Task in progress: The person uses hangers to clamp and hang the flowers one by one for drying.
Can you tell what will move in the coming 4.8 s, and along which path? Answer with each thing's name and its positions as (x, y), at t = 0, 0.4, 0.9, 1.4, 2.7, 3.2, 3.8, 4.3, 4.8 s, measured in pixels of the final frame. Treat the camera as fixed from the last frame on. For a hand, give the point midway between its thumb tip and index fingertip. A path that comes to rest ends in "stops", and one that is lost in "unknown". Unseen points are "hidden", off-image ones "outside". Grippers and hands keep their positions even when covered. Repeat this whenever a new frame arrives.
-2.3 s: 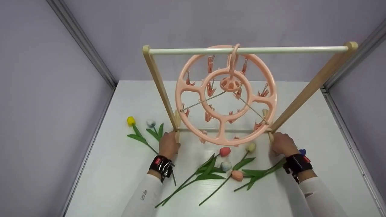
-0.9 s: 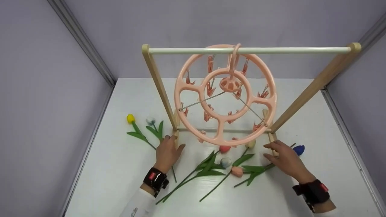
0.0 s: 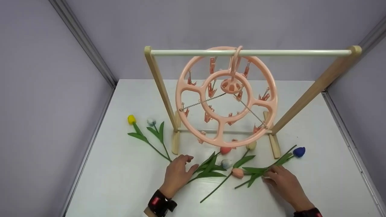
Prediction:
dark blue tulip: (273, 167) (273, 167) (273, 166) (274, 168) (252, 168) (244, 173) (239, 172) stops
left hand: (196, 161) (198, 162) (198, 162) (199, 162) (223, 168) (228, 162) (226, 158) stops
right hand: (264, 178) (266, 175) (266, 169) (267, 169) (253, 167) (237, 168) (232, 169) (254, 157) (274, 120)

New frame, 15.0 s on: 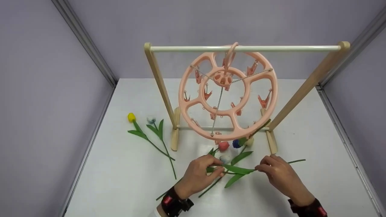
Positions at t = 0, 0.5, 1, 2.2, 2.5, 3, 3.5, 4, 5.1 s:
peach tulip: (255, 171) (242, 170) (235, 169) (239, 158) (239, 159) (239, 159) (238, 159) (238, 159) (222, 158)
left hand: (224, 166) (233, 170) (232, 170) (226, 163) (226, 164) (228, 161) (236, 160) (240, 158) (231, 152)
right hand: (259, 169) (246, 168) (240, 167) (252, 158) (257, 149) (258, 148) (252, 150) (247, 151) (273, 110)

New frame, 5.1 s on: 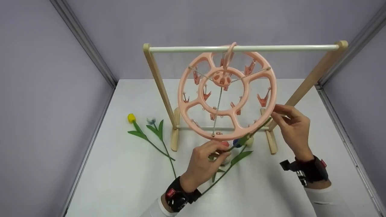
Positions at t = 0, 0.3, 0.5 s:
right hand: (272, 110) (269, 99) (267, 96)

